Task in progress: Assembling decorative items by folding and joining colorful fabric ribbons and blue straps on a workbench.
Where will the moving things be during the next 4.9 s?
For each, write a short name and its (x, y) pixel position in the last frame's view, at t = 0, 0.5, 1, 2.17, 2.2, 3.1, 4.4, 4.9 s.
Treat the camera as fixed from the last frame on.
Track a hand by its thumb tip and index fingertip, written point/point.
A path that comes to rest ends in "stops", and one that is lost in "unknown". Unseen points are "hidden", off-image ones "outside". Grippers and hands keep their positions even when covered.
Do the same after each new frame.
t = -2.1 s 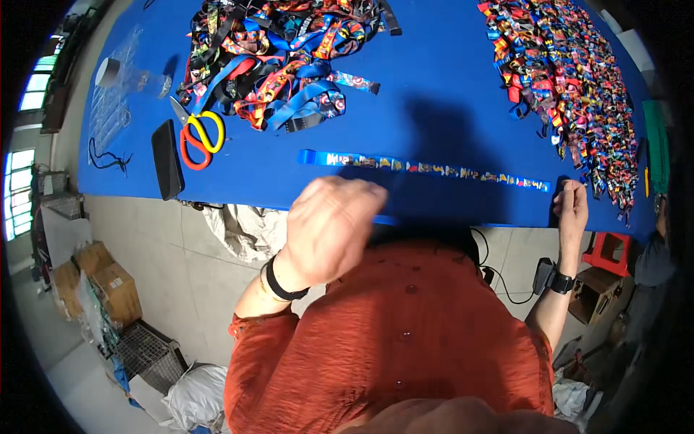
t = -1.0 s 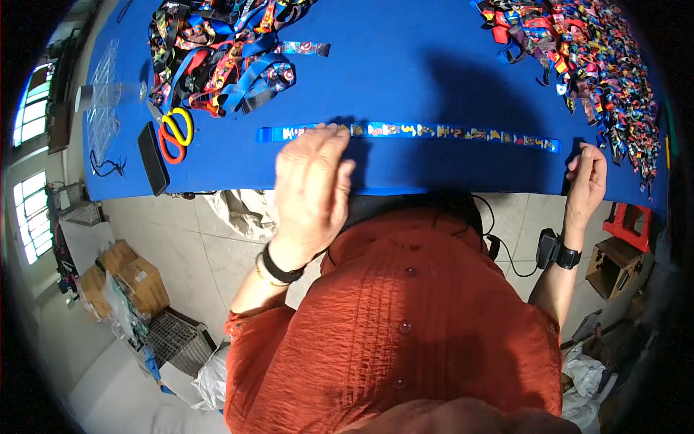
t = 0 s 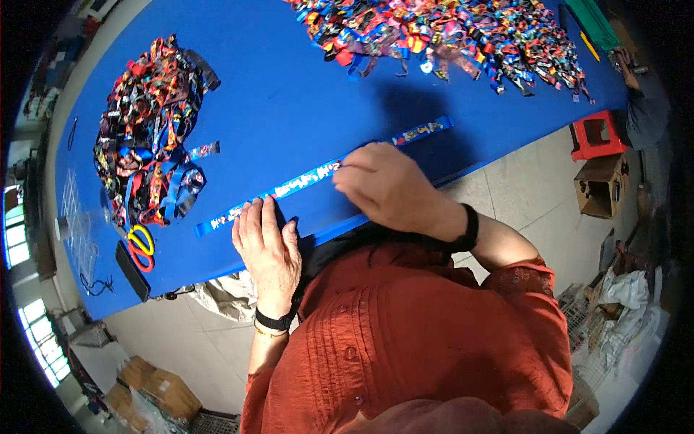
blue printed ribbon: (323, 171) (323, 171) (323, 171) (288, 175) (287, 175) (310, 126) (311, 125) (307, 132)
left hand: (292, 223)/(268, 198) (287, 221)/(266, 198) (245, 225)/(225, 211) (256, 220)/(246, 204) (257, 218)/(247, 203) (227, 107)/(230, 100) (263, 86)/(262, 71) (261, 87)/(256, 76)
right hand: (350, 184)/(349, 177) (414, 140)/(416, 134) (444, 131)/(447, 131) (283, 189)/(282, 182) (283, 187)/(282, 181) (245, 110)/(246, 102) (266, 78)/(270, 75) (265, 73)/(269, 76)

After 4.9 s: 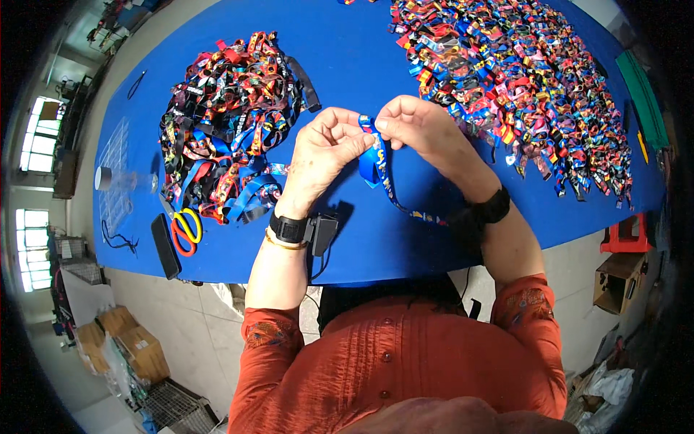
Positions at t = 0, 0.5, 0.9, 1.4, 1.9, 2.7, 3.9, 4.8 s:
blue printed ribbon: (387, 182) (382, 189) (384, 165) (365, 144) (357, 122) (363, 155) (367, 136) (363, 140)
left hand: (370, 136)/(366, 121) (369, 141)/(366, 133) (340, 120)/(335, 119) (305, 110)/(302, 112) (316, 111)/(312, 112) (336, 161)/(328, 154) (344, 133)/(338, 128) (324, 118)/(323, 109)
right hand: (378, 124)/(378, 126) (375, 132)/(374, 128) (372, 141)/(371, 144) (374, 164)/(374, 164) (387, 125)/(377, 114) (391, 116)/(389, 108) (391, 112)/(391, 100) (394, 114)/(394, 92)

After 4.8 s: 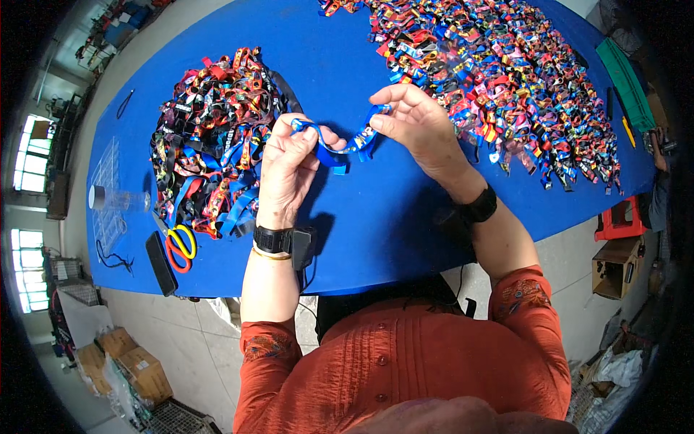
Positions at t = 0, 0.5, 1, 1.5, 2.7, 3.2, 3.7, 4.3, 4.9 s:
blue printed ribbon: (347, 149) (351, 162) (351, 165) (352, 152) (355, 150) (361, 159) (361, 166) (356, 155) (365, 164)
left hand: (308, 130)/(307, 121) (326, 137)/(322, 125) (329, 136)/(325, 126) (322, 132)/(320, 122) (344, 146)/(339, 140) (349, 149)/(348, 142) (355, 153)/(358, 146) (349, 144)/(348, 141) (357, 157)/(355, 149)
right hand: (375, 122)/(374, 101) (369, 133)/(364, 107) (371, 126)/(366, 118) (371, 124)/(373, 116) (363, 147)/(364, 132) (364, 148)/(355, 141) (362, 156)/(361, 135) (362, 154)/(355, 132) (359, 142)/(364, 151)

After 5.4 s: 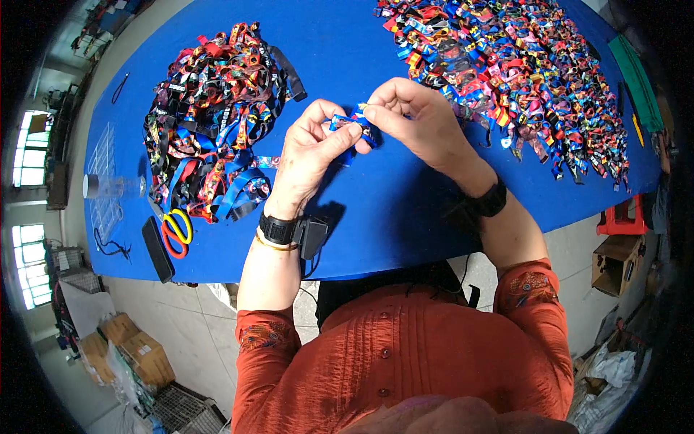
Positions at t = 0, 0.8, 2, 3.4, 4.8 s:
blue printed ribbon: (356, 125) (346, 133) (357, 132) (366, 136) (368, 119)
left hand: (355, 128)/(349, 121) (339, 128)/(326, 127) (356, 146)/(334, 143) (354, 144)/(343, 143) (368, 138)/(363, 119)
right hand: (367, 114)/(372, 115) (371, 139)/(369, 136) (369, 149)/(350, 123) (371, 121)/(361, 133) (376, 100)/(378, 104)

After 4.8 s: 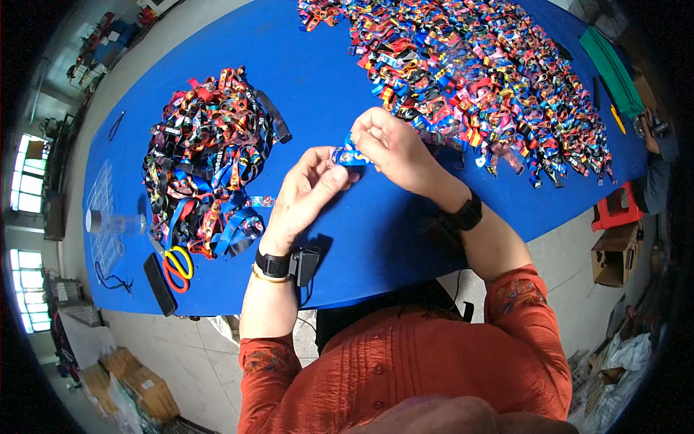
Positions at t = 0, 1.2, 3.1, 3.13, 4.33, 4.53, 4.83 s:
blue printed ribbon: (348, 155) (351, 178) (345, 165) (345, 163) (350, 152) stops
left hand: (349, 174)/(344, 156) (349, 174)/(347, 177) (326, 155)/(333, 155) (328, 157)/(333, 156) (345, 153)/(341, 153) (349, 154)/(339, 154) (353, 159)/(336, 157)
right hand: (354, 138)/(356, 140) (349, 152)/(351, 152) (347, 157)/(355, 162) (347, 157)/(354, 161) (363, 148)/(363, 143) (360, 145)/(362, 141) (360, 142)/(362, 142)

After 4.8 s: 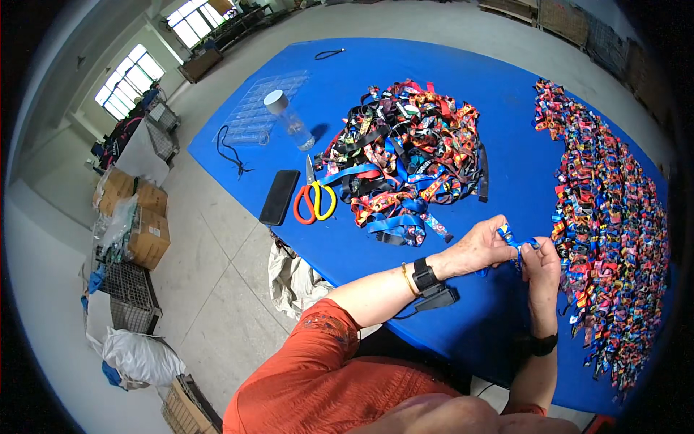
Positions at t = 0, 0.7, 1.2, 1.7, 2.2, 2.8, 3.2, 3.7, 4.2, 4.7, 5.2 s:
left hand: (517, 253)/(508, 243) (517, 247)/(511, 245) (513, 241)/(506, 244) (514, 243)/(508, 246) (514, 244)/(509, 245) (516, 243)/(518, 241) (515, 244)/(514, 241) (512, 240)/(511, 233) (515, 244)/(513, 233) (510, 234)/(511, 228) (516, 245)/(518, 243)
right hand: (525, 245)/(525, 246) (523, 246)/(523, 243) (526, 244)/(527, 244) (530, 240)/(528, 243) (522, 247)/(522, 249) (529, 245)/(535, 243) (521, 249)/(527, 243) (521, 250)/(520, 242) (521, 249)/(519, 238) (518, 253)/(518, 240) (522, 249)/(531, 229)

